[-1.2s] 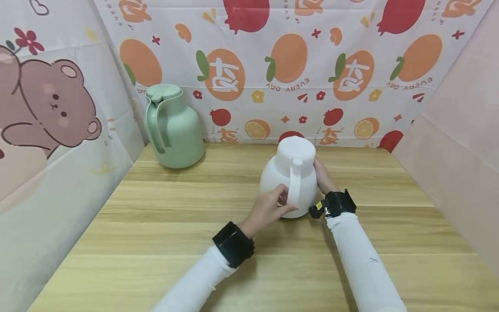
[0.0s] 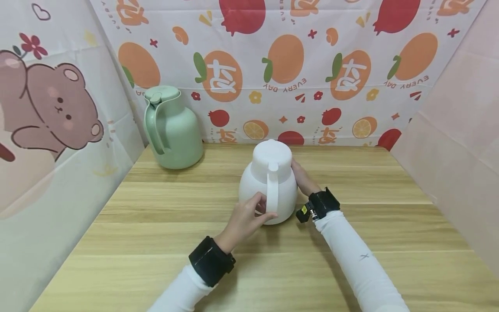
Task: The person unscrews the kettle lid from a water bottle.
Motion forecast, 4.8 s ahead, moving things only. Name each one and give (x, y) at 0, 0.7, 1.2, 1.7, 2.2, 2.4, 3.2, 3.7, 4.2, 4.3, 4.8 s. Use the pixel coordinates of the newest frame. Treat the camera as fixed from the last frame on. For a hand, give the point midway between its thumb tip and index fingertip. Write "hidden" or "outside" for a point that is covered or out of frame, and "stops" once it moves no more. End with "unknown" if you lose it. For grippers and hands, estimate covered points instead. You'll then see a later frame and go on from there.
left hand: (259, 212) (254, 202) (270, 152) (275, 160) (277, 160) (278, 158) (281, 154) (276, 160) (276, 157) (276, 156) (275, 152)
right hand: (272, 156) (275, 142) (270, 182) (246, 200) (253, 201) stops

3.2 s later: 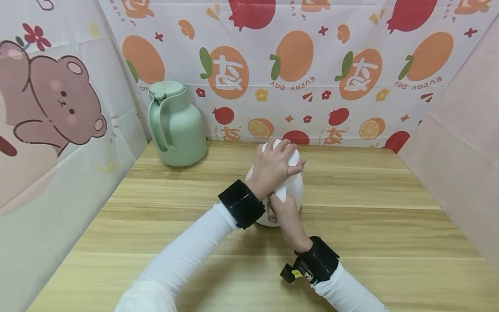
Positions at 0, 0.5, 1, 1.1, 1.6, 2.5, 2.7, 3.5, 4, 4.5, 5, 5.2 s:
left hand: (288, 155) (282, 161) (282, 158) (282, 157) (282, 153) (283, 157) (282, 155) (279, 157) (280, 156) (279, 155) (274, 160) (275, 158)

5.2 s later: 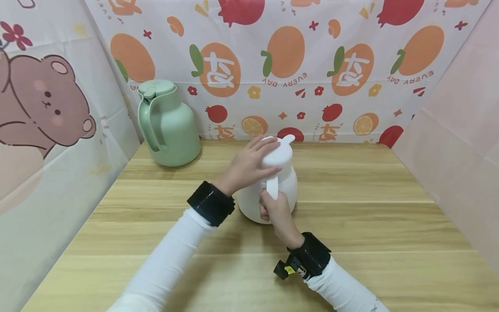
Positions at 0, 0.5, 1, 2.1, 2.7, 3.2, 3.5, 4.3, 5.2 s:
left hand: (267, 156) (269, 154) (261, 157) (265, 157) (263, 160) (272, 159) (269, 158) (265, 159) (255, 159)

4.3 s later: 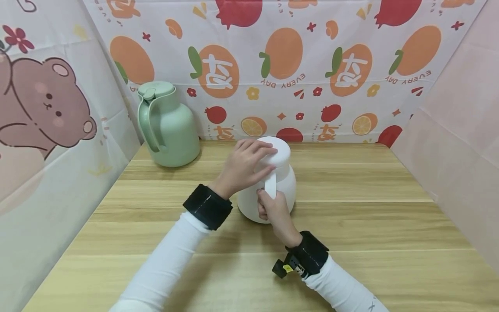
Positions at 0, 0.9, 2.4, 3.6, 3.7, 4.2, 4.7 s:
white kettle lid: (272, 150) (271, 151) (271, 150) (274, 150) (274, 147) (260, 134) (236, 145)
left hand: (262, 159) (253, 159) (256, 161) (277, 153) (276, 150) (259, 127) (219, 126)

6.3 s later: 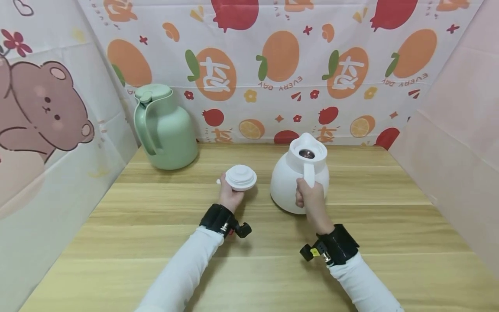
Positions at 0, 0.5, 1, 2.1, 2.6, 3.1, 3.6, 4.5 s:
white kettle: (300, 178) (325, 172) (335, 169) (336, 171) (336, 170) (335, 171) (333, 172) (329, 173)
white kettle lid: (241, 178) (265, 170) (280, 167) (291, 167) (291, 168) (291, 168) (284, 170) (284, 170)
left hand: (217, 171) (239, 164) (254, 161) (265, 167) (268, 169) (265, 169) (213, 147) (132, 138)
right hand: (286, 188) (312, 179) (319, 175) (320, 175) (319, 175) (318, 175) (322, 172) (263, 150)

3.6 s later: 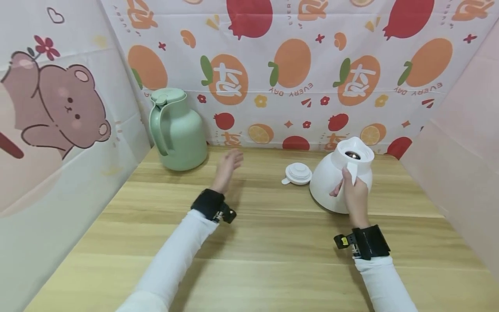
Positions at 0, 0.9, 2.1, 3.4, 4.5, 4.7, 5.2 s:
green kettle: (179, 131) (178, 131) (180, 134) (199, 147) (230, 162) (235, 164) (247, 172)
left hand: (223, 150) (147, 139) (134, 128) (157, 134) (191, 143) (196, 146) (208, 152)
right hand: (331, 178) (273, 154) (164, 133) (184, 146) (209, 168) (213, 173) (227, 183)

